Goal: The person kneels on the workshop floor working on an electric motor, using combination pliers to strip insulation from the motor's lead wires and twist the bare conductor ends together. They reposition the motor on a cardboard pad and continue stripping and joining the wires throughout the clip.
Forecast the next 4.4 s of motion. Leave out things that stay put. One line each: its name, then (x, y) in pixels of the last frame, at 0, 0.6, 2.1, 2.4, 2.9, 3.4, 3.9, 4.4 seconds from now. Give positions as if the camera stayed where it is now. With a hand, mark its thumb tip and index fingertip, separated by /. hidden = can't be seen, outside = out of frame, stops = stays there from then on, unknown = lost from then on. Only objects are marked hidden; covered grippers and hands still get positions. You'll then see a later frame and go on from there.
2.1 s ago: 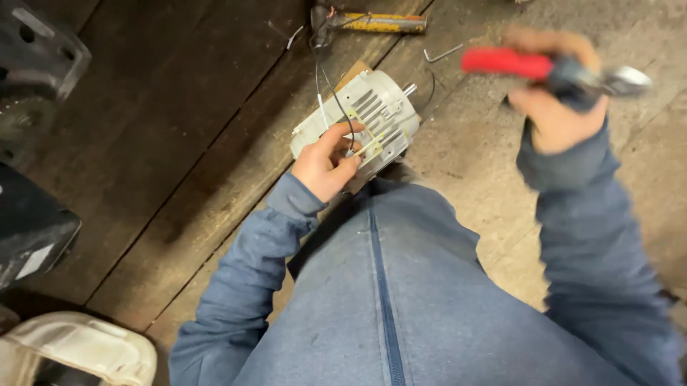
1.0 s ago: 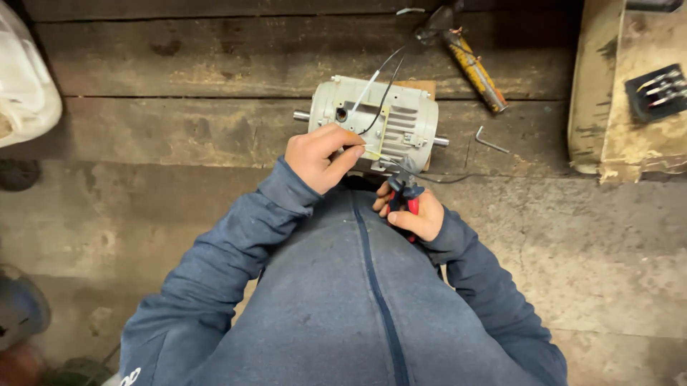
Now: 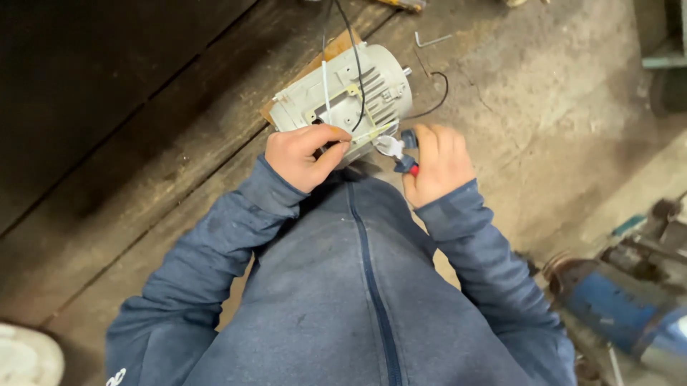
red and blue cutting pliers: (406, 152) (353, 142) (383, 164) (390, 166) (389, 168) (481, 130) (451, 80) (428, 72)
black lead wire with yellow sleeve: (413, 117) (386, 95) (381, 109) (384, 110) (387, 124) (391, 137) stops
left hand: (345, 146)/(346, 140) (320, 150)/(319, 145) (324, 158)/(336, 148) (320, 150)/(324, 150) (321, 155)/(323, 152) (199, 127)/(196, 106) (376, 222)/(369, 209) (251, 187)/(251, 175)
right hand: (413, 166)/(417, 126) (364, 143)/(366, 118) (375, 144)/(372, 126) (376, 144)/(376, 127) (375, 148)/(379, 145) (457, 133)/(465, 112) (444, 88)/(445, 68) (422, 80)/(427, 60)

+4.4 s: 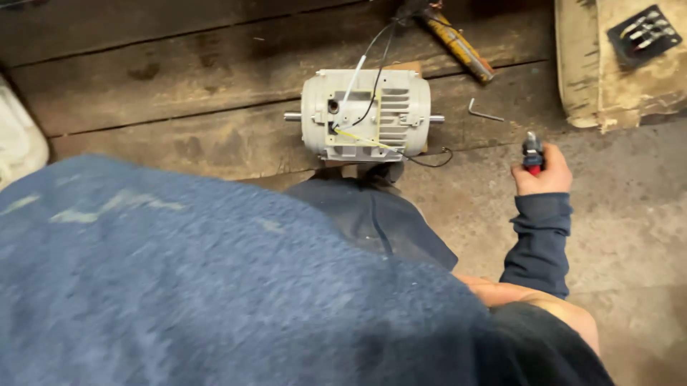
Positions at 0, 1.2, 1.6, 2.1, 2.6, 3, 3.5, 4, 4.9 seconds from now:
red and blue cutting pliers: (532, 155) (244, 7) (458, 57) (395, 43) (395, 43) (395, 43) (395, 43) (395, 43) (461, 52)
black lead wire with yellow sleeve: (414, 161) (414, 161) (414, 161) (373, 137) (404, 125) (250, 22) (238, 9) (300, 65) (284, 61)
left hand: (314, 147)/(320, 137) (361, 190)/(384, 179) (331, 197)/(347, 170) (340, 130)/(348, 118) (299, 114)/(316, 103) (318, 91)/(324, 88) (314, 80)/(314, 90) (316, 97)/(326, 89) (318, 122)/(316, 111)
right hand: (517, 163)/(534, 149) (360, 105)/(361, 78) (465, 86)/(483, 58) (382, 149)/(386, 142) (254, 94)/(234, 72) (302, 125)/(332, 91) (337, 107)/(344, 108) (328, 114)/(338, 109) (472, 85)/(493, 69)

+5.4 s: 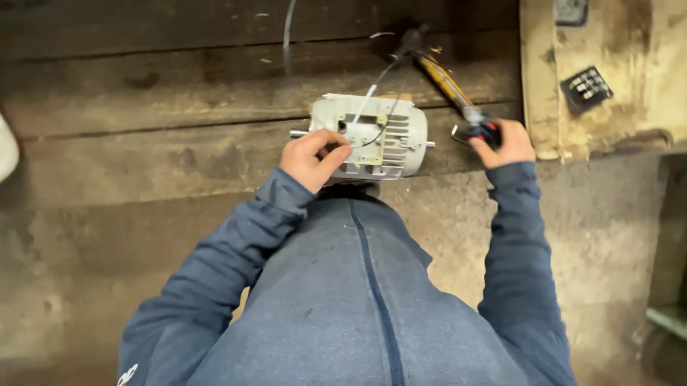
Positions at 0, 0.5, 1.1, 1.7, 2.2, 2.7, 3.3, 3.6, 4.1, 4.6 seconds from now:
red and blue cutting pliers: (483, 129) (383, 207) (360, 133) (354, 138) (347, 144) (351, 142) (347, 138) (352, 139) (442, 109) (468, 204)
black lead wire with yellow sleeve: (287, 54) (307, 106) (303, 111) (301, 96) (304, 101) (308, 97) (310, 96) (310, 97) (304, 104) (306, 101)
left hand: (346, 151)/(343, 145) (336, 138)/(344, 144) (333, 137)/(353, 133) (337, 135)/(360, 129) (334, 133)/(359, 133) (337, 132)/(362, 134) (336, 129)/(361, 129) (335, 129)/(360, 130) (336, 131)/(359, 134) (352, 157)/(357, 152)
right hand: (464, 146)/(485, 125) (387, 196)/(383, 180) (382, 127)/(376, 109) (374, 126)/(362, 104) (368, 128)/(358, 107) (367, 124)/(363, 109) (363, 125)/(356, 106) (368, 121)/(368, 112) (436, 106)/(440, 76) (459, 208)/(470, 190)

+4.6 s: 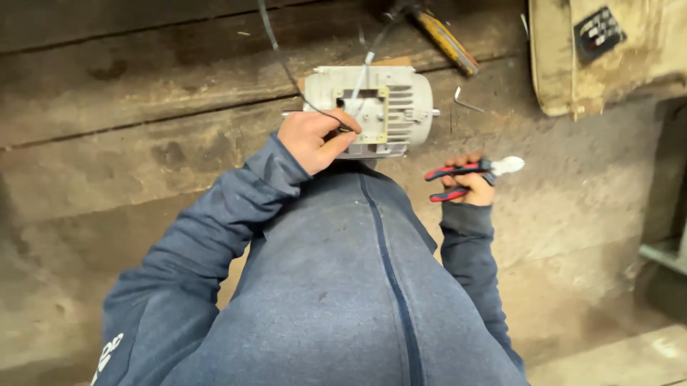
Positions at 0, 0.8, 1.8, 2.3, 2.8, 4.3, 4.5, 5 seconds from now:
red and blue cutting pliers: (474, 175) (437, 155) (464, 103) stops
black lead wire with yellow sleeve: (292, 80) hidden (390, 102) (392, 111) (386, 108) (455, 184) (453, 189) (476, 163)
plain black lead wire: hidden hidden (375, 73) (371, 83) (368, 79) (483, 182) (483, 186) (509, 155)
left hand: (350, 139)/(356, 133) (330, 138)/(365, 106) (337, 135)/(335, 126) (334, 133)/(333, 129) (334, 130)/(330, 129) (350, 138)/(348, 133) (348, 137)/(346, 133) (358, 146)/(355, 142)
right hand: (464, 179)/(473, 159) (420, 159)/(425, 145) (345, 131)/(351, 117) (345, 135)/(349, 123) (344, 134)/(351, 126) (522, 212)/(494, 202) (553, 242)/(517, 225) (641, 172)/(601, 163)

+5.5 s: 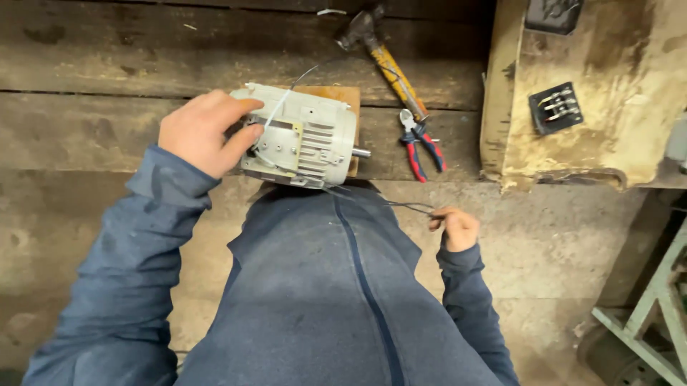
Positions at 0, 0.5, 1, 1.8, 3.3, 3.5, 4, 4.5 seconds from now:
red and blue cutting pliers: (419, 142) (410, 139) (472, 147) (240, 148) (231, 67) stops
black lead wire with yellow sleeve: (386, 203) (393, 168) (400, 132) stops
plain black lead wire: (392, 200) (379, 147) (366, 91) stops
black lead wire with white sleeve: (289, 91) (258, 70) (176, 71) (165, 59) outside outside outside outside
left hand: (262, 133)/(262, 110) (267, 95)/(269, 93) (191, 83)/(220, 99) (207, 91)/(230, 105) (201, 57)/(248, 75) (203, 58)/(234, 81) (211, 73)/(230, 88) (209, 76)/(233, 90)
right hand: (468, 218)/(450, 213) (408, 155)/(433, 126) (480, 154)/(486, 143) (284, 170)/(285, 132) (297, 100)/(303, 65) (298, 107)/(306, 70) (299, 109)/(309, 57) (295, 107)/(301, 61)

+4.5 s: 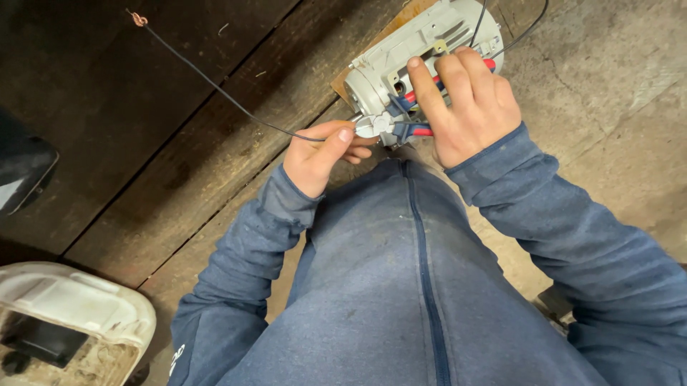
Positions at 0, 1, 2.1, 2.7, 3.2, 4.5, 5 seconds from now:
red and blue cutting pliers: (406, 117) (407, 118) (530, 104) (463, 171) (413, 121) stops
black lead wire with white sleeve: (263, 123) (266, 126) (276, 127) (278, 122) (280, 123) stops
left hand: (345, 131)/(362, 128) (345, 133)/(364, 126) (343, 133)/(365, 126) (347, 135)/(369, 130) (349, 135)/(367, 129) (353, 140)/(374, 138) (351, 139)/(369, 135)
right hand: (435, 104)/(421, 60) (436, 100)/(424, 68) (495, 139)/(495, 112) (475, 198)/(466, 176) (432, 118)/(418, 83) (437, 107)/(425, 87) (439, 111)/(423, 79)

